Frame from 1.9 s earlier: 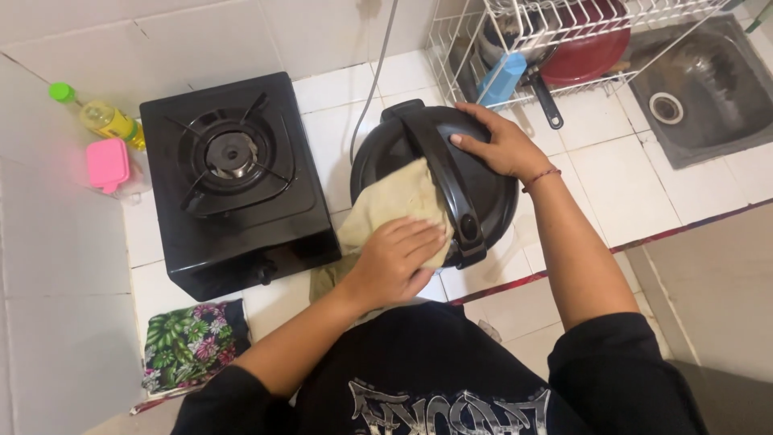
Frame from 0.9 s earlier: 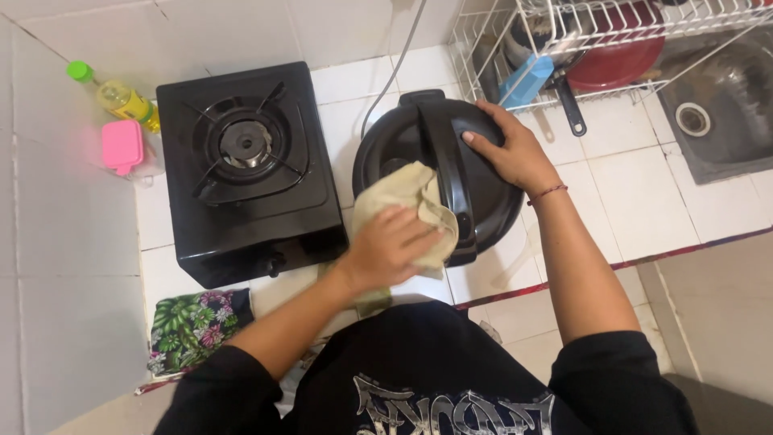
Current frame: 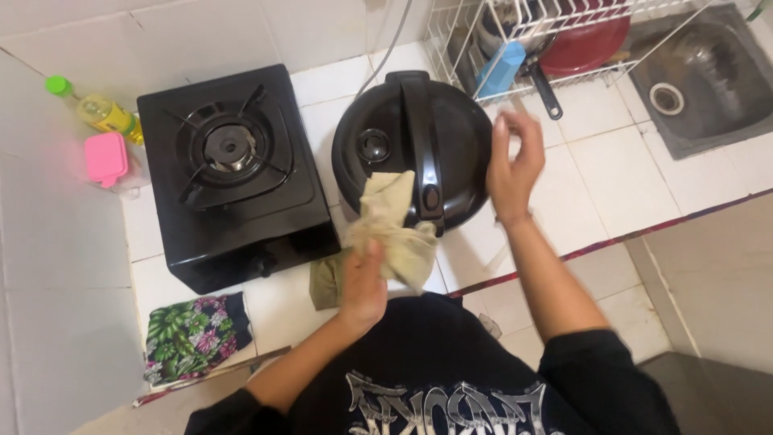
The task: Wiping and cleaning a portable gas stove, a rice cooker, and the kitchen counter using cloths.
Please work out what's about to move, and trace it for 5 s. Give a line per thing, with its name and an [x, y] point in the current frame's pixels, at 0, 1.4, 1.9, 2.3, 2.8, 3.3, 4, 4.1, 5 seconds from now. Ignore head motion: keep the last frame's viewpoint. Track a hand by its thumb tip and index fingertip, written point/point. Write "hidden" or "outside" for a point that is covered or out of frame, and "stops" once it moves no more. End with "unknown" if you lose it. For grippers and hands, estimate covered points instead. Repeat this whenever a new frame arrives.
light beige cloth: [391, 232] [394, 94] [449, 234] [529, 183] [461, 131] [457, 126] [458, 133] [452, 132] [463, 159]
left hand: [380, 244]/[402, 243] [410, 191]/[362, 144] [393, 182]/[366, 142] [417, 176]/[389, 137] [454, 191]/[412, 149] [451, 193]/[413, 148] [449, 196]/[413, 149] [449, 195]/[412, 149] [452, 201]/[406, 138]
right hand: [496, 129]/[496, 120] [435, 96]/[406, 84] [453, 249]/[439, 241] [529, 216]/[534, 183] [465, 149]/[450, 144] [462, 153]/[445, 124] [470, 155]/[446, 129] [466, 155]/[450, 143] [479, 173]/[454, 179]

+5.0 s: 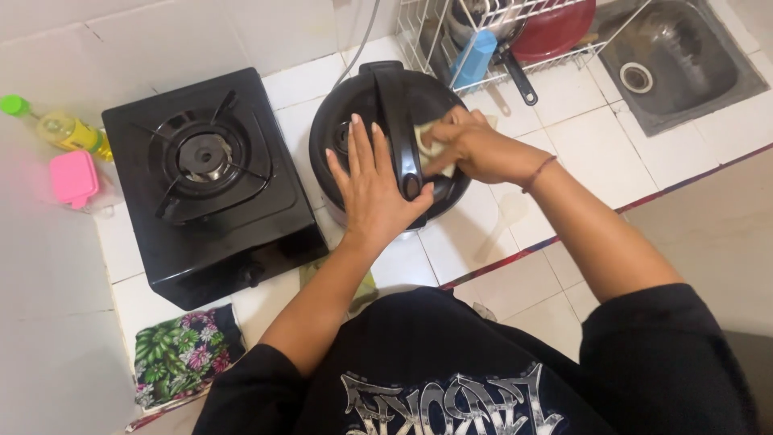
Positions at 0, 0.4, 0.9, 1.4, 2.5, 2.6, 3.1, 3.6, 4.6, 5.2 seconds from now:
black and maroon rice cooker: [390, 147] [390, 147] [390, 147] [390, 147] [393, 133] [393, 131] [378, 138] [372, 137] [372, 148] [374, 151]
light beige cloth: [435, 145] [440, 141] [433, 111] [438, 171] [459, 190] [462, 173] [385, 240] [416, 229] [474, 137] [445, 88]
left hand: [427, 188]/[375, 127] [427, 186]/[387, 150] [423, 184]/[377, 128] [419, 177]/[378, 128] [414, 178]/[382, 129] [414, 176]/[381, 130] [407, 176]/[367, 134] [404, 175]/[361, 136] [412, 185]/[370, 145] [416, 186]/[382, 141]
right hand: [452, 158]/[427, 166] [454, 161]/[426, 160] [420, 136]/[410, 125] [450, 218]/[431, 189] [444, 213]/[459, 187] [450, 194]/[460, 173] [398, 229]/[390, 221] [410, 228]/[428, 200] [468, 184]/[462, 149] [460, 110]/[444, 90]

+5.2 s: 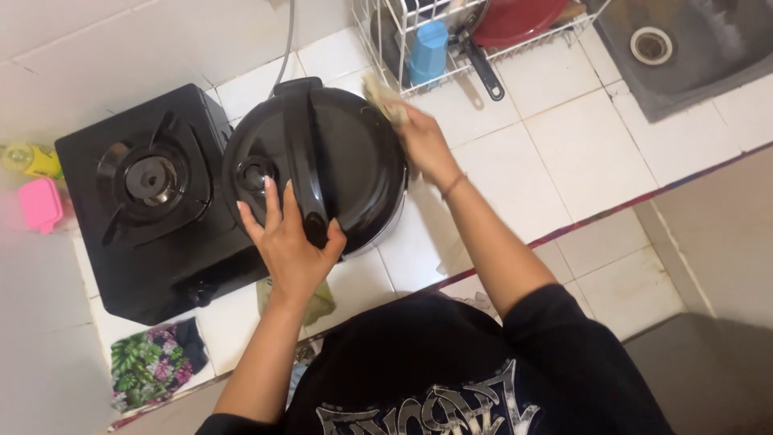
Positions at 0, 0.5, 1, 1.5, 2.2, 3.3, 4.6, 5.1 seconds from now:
black and maroon rice cooker: [315, 172] [312, 172] [328, 184] [328, 184] [328, 184] [308, 212] [327, 218] [325, 223]
light beige cloth: [384, 99] [414, 157] [461, 193] [464, 191] [523, 203] [538, 180] stops
olive green cloth: [309, 301] [309, 301] [309, 301] [309, 301] [272, 301] [359, 89] [235, 101] [229, 93]
left hand: [334, 222]/[290, 181] [332, 225]/[291, 186] [318, 253]/[272, 214] [335, 239]/[287, 214] [260, 314]/[254, 318] [318, 237]/[267, 206] [292, 236]/[262, 210] [299, 236]/[265, 213]
right hand: [397, 125]/[379, 104] [424, 187]/[416, 153] [456, 179]/[444, 169] [449, 188]/[436, 168] [519, 207]/[514, 186] [365, 82]/[360, 61] [231, 129]/[224, 128] [232, 106]/[215, 109]

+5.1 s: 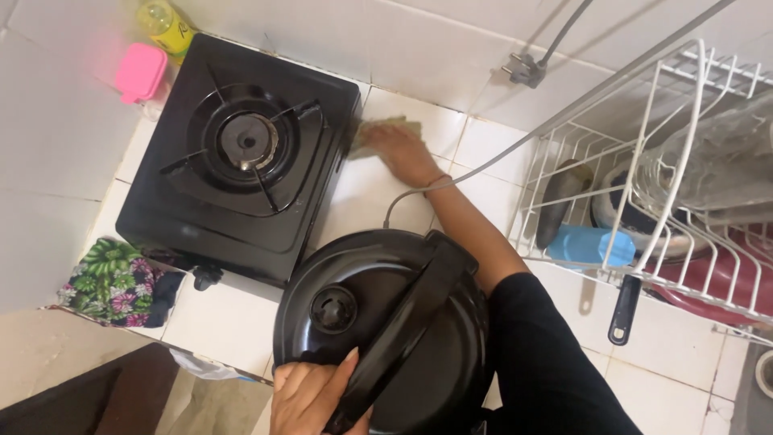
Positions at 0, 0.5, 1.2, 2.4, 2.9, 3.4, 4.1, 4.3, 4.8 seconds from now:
black and maroon rice cooker: [383, 336] [383, 333] [400, 358] [398, 352] [408, 348] [472, 415] [378, 409] [370, 407] [346, 428]
olive green cloth: [384, 135] [482, 168] [405, 172] [499, 154] [510, 339] [478, 404] outside stops
translucent white rice paddle: outside outside outside outside outside outside outside [482, 424] [498, 416]
left hand: [365, 400]/[350, 354] [362, 401]/[347, 351] [363, 416]/[363, 364] [367, 411]/[363, 357] [378, 382]/[371, 336] [455, 299]/[433, 260] [466, 239]/[424, 198] [470, 238]/[434, 199] [471, 241]/[437, 201]
right hand: [378, 150]/[362, 143] [474, 193]/[469, 167] [395, 187]/[383, 185] [485, 173]/[474, 150] [484, 346]/[468, 341] [476, 392]/[476, 364] outside [469, 427]/outside [486, 430]/outside

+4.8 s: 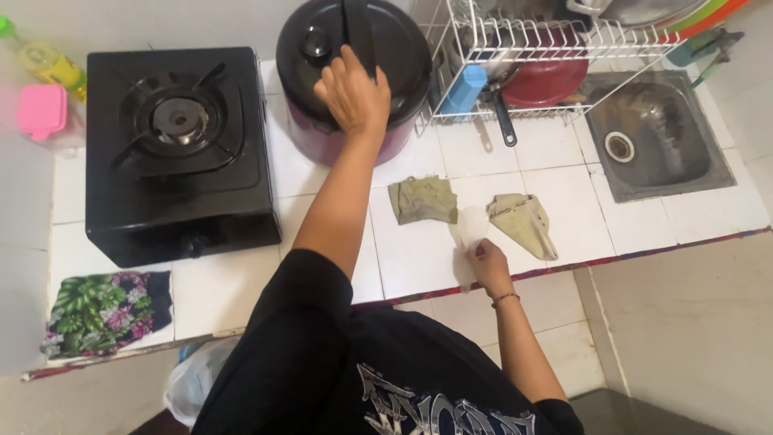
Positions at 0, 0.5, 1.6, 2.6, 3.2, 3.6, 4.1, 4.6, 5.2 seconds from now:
light beige cloth: [523, 222] [523, 222] [523, 222] [542, 222] [449, 234] [369, 240] [354, 224] [299, 289] [510, 252]
olive green cloth: [423, 201] [423, 201] [424, 210] [347, 297] [320, 323] [276, 361] [225, 374] [212, 350] [240, 334]
translucent white rice paddle: [469, 236] [457, 75] [336, 125] stops
left hand: [377, 69]/[344, 46] [377, 67]/[335, 49] [307, 326]/[308, 316] [341, 306]/[337, 289] [313, 335]/[305, 321] [269, 377]/[258, 362] [219, 389]/[209, 373] [205, 367]/[202, 353] [231, 351]/[229, 333]
right hand: [466, 248]/[472, 254] [433, 98]/[435, 88] [433, 212]/[420, 188] [547, 239]/[566, 223] [475, 203]/[469, 206] [352, 249]/[376, 207] [313, 244]/[320, 199] [279, 311]/[268, 285] [476, 263]/[488, 244]

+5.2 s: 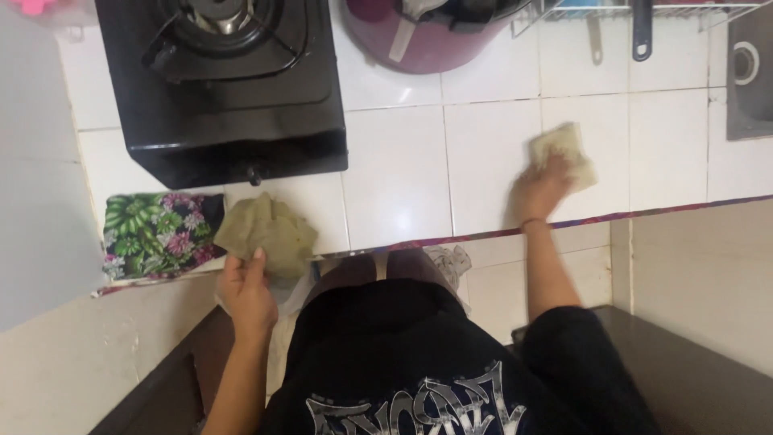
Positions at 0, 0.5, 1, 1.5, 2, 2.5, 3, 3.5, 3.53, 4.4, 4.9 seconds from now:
light beige cloth: [562, 160] [407, 96] [474, 92] [682, 79] [542, 32] [621, 47] [667, 64] [538, 109] [532, 114] [614, 91] [647, 144]
olive green cloth: [266, 234] [322, 222] [363, 211] [398, 210] [422, 194] [412, 212] [415, 218] [417, 202] [418, 202] [412, 206] [443, 193]
left hand: [259, 253]/[253, 233] [315, 239]/[311, 217] [354, 223]/[350, 203] [393, 219]/[383, 200] [420, 206]/[414, 191] [410, 224]/[397, 206] [414, 228]/[401, 211] [416, 212]/[406, 197] [416, 212]/[407, 197] [408, 216]/[399, 198] [440, 205]/[432, 189]
right hand: [526, 170]/[544, 150] [391, 128]/[386, 94] [441, 126]/[436, 100] [620, 95]/[642, 77] [468, 78]/[471, 46] [561, 59]/[581, 40] [653, 66]/[665, 58] [474, 143]/[484, 107] [465, 151]/[472, 115] [567, 121]/[563, 100] [589, 176]/[589, 149]

